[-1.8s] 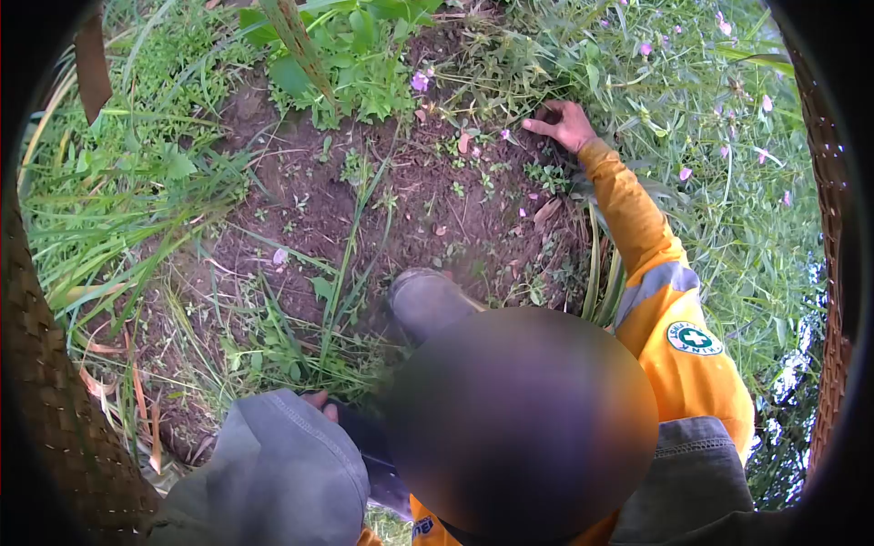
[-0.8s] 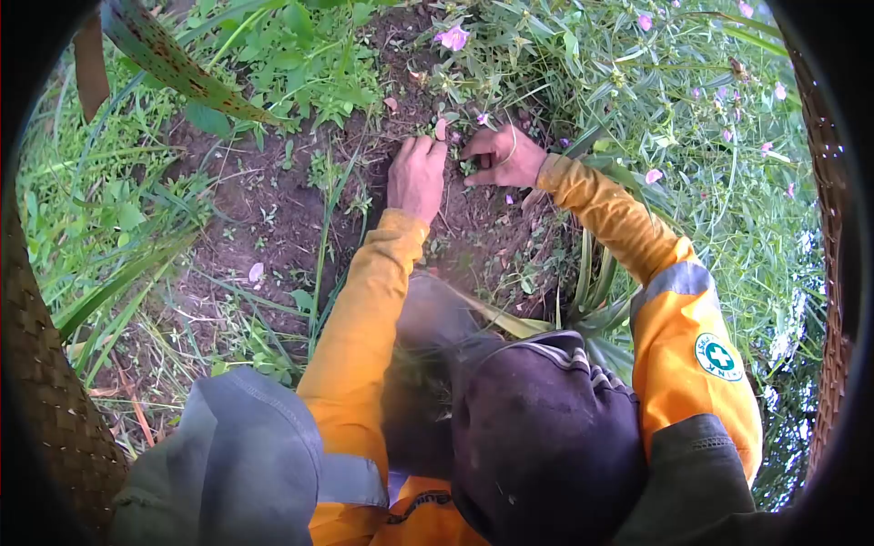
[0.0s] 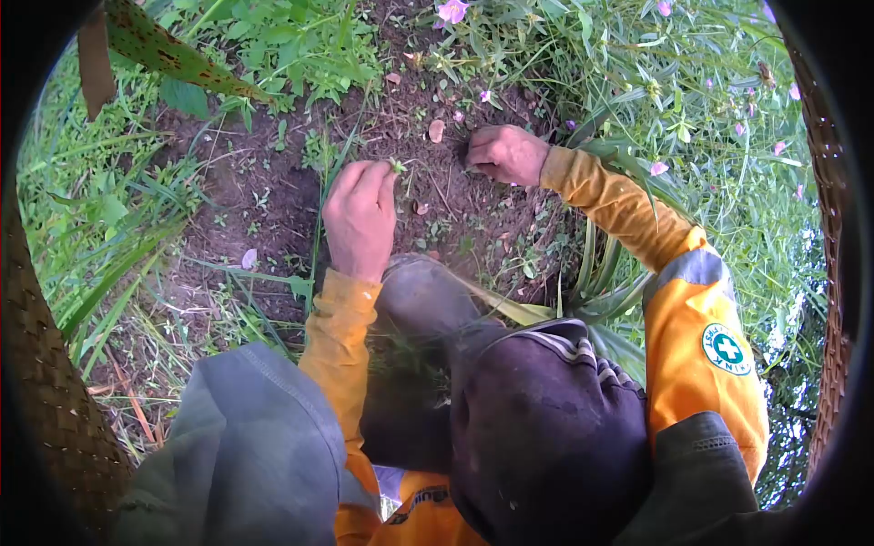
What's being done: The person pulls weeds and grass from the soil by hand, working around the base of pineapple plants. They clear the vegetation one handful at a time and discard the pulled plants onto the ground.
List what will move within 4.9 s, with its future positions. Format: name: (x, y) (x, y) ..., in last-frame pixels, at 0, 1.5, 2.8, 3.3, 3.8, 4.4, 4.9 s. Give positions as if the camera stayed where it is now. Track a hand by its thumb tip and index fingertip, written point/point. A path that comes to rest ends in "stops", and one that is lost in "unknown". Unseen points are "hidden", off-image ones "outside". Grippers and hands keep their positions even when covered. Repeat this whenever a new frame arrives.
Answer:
pink-flowered weed clump: (492, 48) (492, 48) (492, 48) (492, 48) (512, 39) (567, 35) (552, 18)
left hand: (392, 174)/(387, 164) (358, 295)/(360, 274) (357, 301)/(354, 277) (352, 299)/(347, 277) stops
right hand: (479, 171)/(468, 158) (548, 268)/(552, 265) (528, 134)/(530, 122) (508, 89)/(539, 77) (505, 56)/(521, 37) (549, 55)/(556, 41) (543, 52)/(548, 40)

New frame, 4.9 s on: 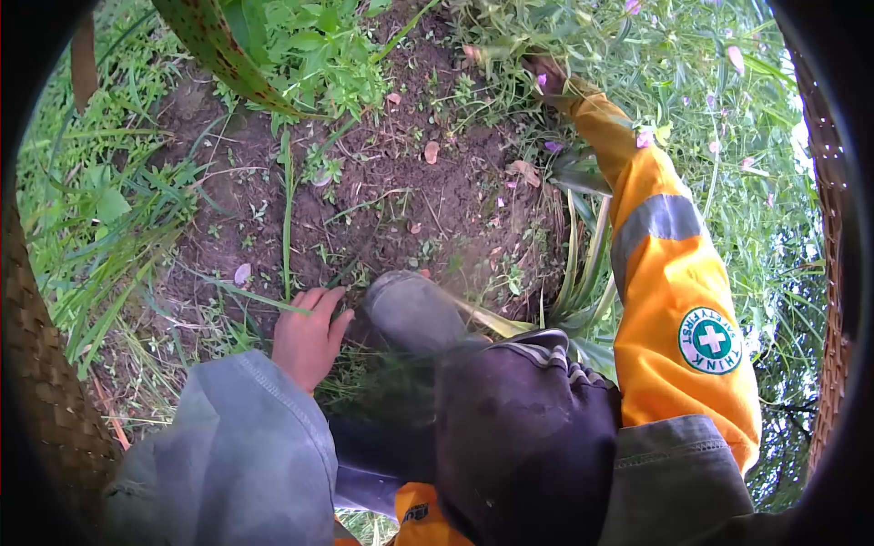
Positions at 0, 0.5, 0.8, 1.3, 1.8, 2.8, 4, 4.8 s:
pink-flowered weed clump: (546, 48) (546, 40) (553, 27) (556, 55) (371, 109) (506, 112) hidden hidden
left hand: (346, 316)/(340, 293) (336, 325)/(328, 302) (321, 343)/(312, 321) (205, 339)/(190, 309) (195, 345)/(181, 323) (387, 507)/(356, 481) (255, 401)/(250, 404) (530, 70)/(538, 49)
right hand: (531, 78)/(536, 67) (523, 67)/(526, 57) (538, 66)/(539, 57) (547, 86)/(547, 80) (415, 82)/(414, 68) (493, 429)/(487, 404) (538, 270)/(521, 254) (487, 151)/(515, 120)

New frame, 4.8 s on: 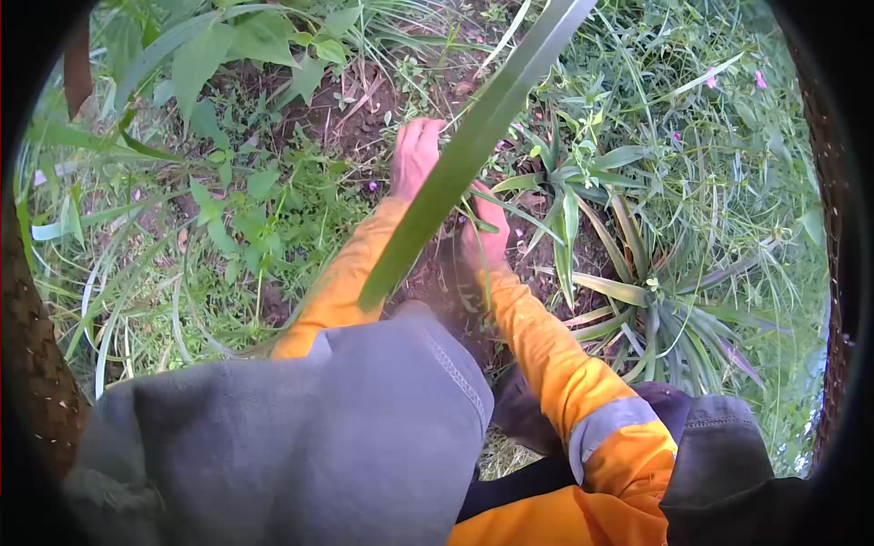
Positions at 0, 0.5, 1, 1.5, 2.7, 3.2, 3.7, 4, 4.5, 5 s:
thin-stemmed leafy weed: (434, 116) (447, 156) (438, 195) (451, 182) hidden hidden hidden hidden hidden hidden
trailing weed with oval leaves: hidden hidden hidden hidden (485, 302) (536, 306) (536, 327) (550, 312) (524, 326) (543, 332)
left hand: (450, 147)/(443, 123) (434, 141)/(424, 144) (406, 226)/(393, 216) (441, 157)/(452, 131) (508, 215)/(526, 175) (490, 310)/(484, 307) (452, 176)/(436, 164) (473, 284)/(467, 284) (477, 352)/(502, 316) (493, 280)/(480, 259)
right hand: (471, 215)/(473, 182) (486, 173)/(491, 173) (487, 178)/(501, 159) (498, 234)/(516, 239) (509, 293)/(518, 290) (581, 274)/(579, 245) (577, 299)/(580, 286) (590, 303)/(588, 278) (550, 319)/(551, 309) (578, 341)/(571, 303)

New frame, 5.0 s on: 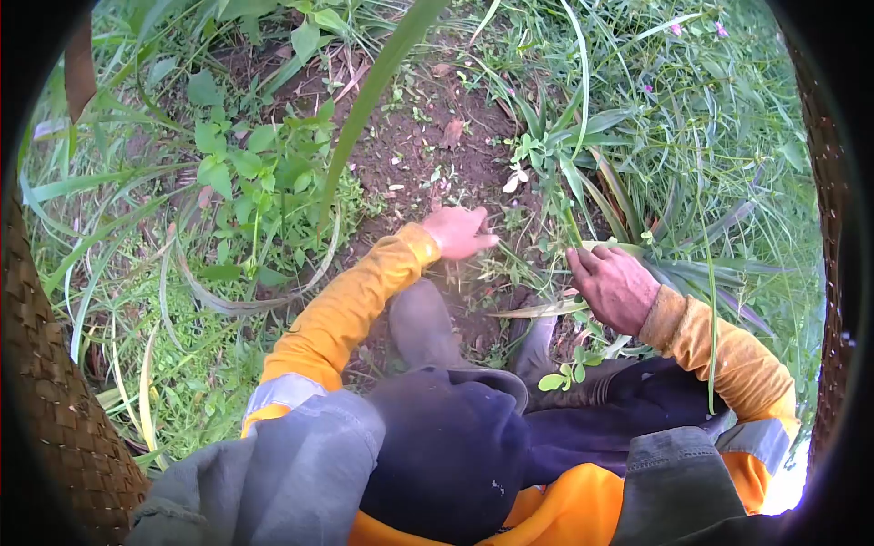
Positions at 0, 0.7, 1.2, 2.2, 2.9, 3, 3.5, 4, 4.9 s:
trailing weed with oval leaves: (553, 280) (524, 266) (517, 270) (469, 331) stops
left hand: (493, 242)/(477, 226) (521, 167)/(516, 170) (499, 163)/(498, 164) (500, 300)/(488, 287) (409, 216)/(404, 201) (411, 209)/(408, 197) (429, 282)/(421, 269) (366, 249)/(353, 239) (351, 279)/(346, 273)
right hand: (589, 286)/(577, 247) (547, 296)/(533, 254) (553, 332)/(530, 283) (513, 249)/(479, 194) (462, 354)/(471, 353) (456, 328)/(460, 326) (419, 209)/(414, 199) (368, 213)/(366, 204) (380, 267)/(369, 260)

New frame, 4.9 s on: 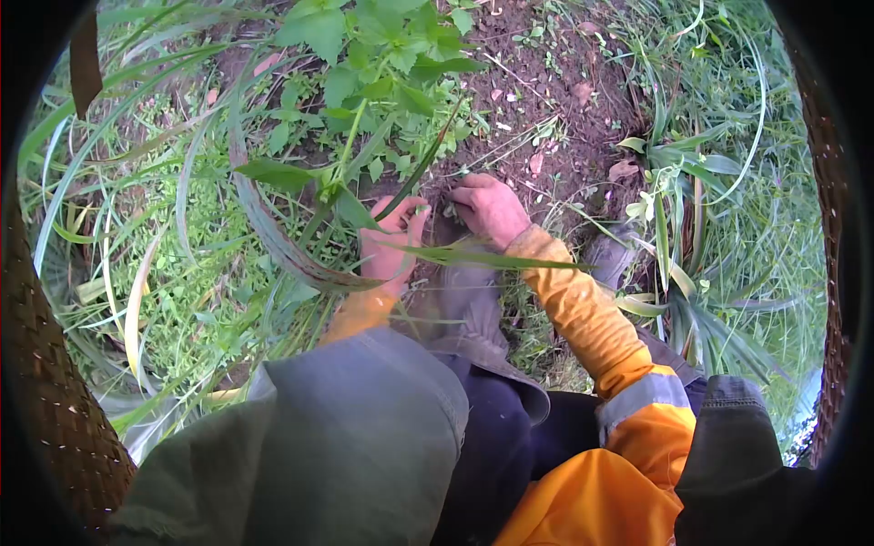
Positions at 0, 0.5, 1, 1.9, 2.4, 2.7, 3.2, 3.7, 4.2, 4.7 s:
left hand: (428, 213)/(424, 204) (476, 219)/(469, 214) (412, 175)/(401, 148) (359, 166)/(351, 161) (346, 181)/(335, 162) (353, 169)/(355, 163) (341, 148)/(322, 137) (346, 153)/(341, 145) (384, 175)/(375, 172) (438, 238)/(439, 226)
right hand: (460, 207)/(451, 195) (481, 192)/(482, 178) (438, 166)/(438, 159) (404, 167)/(407, 156) (401, 150)/(387, 134) (408, 157)/(413, 147) (387, 161)/(382, 144) (384, 158)/(381, 136) (419, 228)/(417, 209) (436, 186)/(424, 167)

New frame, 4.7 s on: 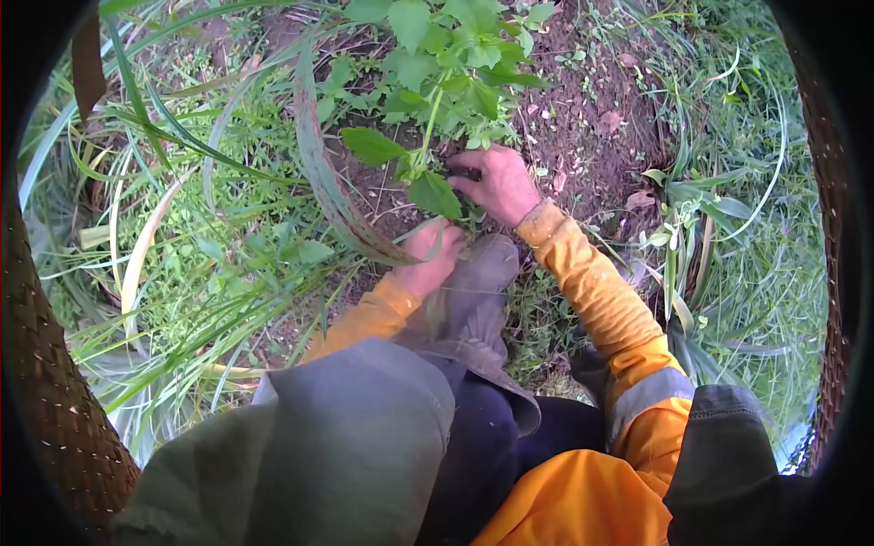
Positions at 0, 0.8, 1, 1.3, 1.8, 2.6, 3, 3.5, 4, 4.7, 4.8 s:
small-leaved weed clump: hidden (499, 113) (499, 113) (499, 113) (499, 113) (499, 113) (479, 99) (546, 63) (602, 82) hidden hidden
left hand: (457, 239)/(459, 226) (455, 216)/(456, 210) (485, 205)/(491, 187) (475, 132)/(485, 90) (449, 118)/(449, 75) (431, 108)/(423, 73) (432, 107)/(417, 66) (418, 101)/(377, 64) (412, 116)/(389, 77) (386, 126)/(330, 91) (388, 128)/(335, 93)
right hand: (464, 187)/(455, 166) (511, 146)/(516, 124) (506, 139)/(511, 105) (590, 130)/(596, 113) (548, 119)/(549, 100) (527, 111)/(533, 102) (483, 129)/(483, 113) (540, 89)/(539, 90) (578, 113)/(584, 113) (448, 120)/(459, 82) (444, 117)/(446, 91)

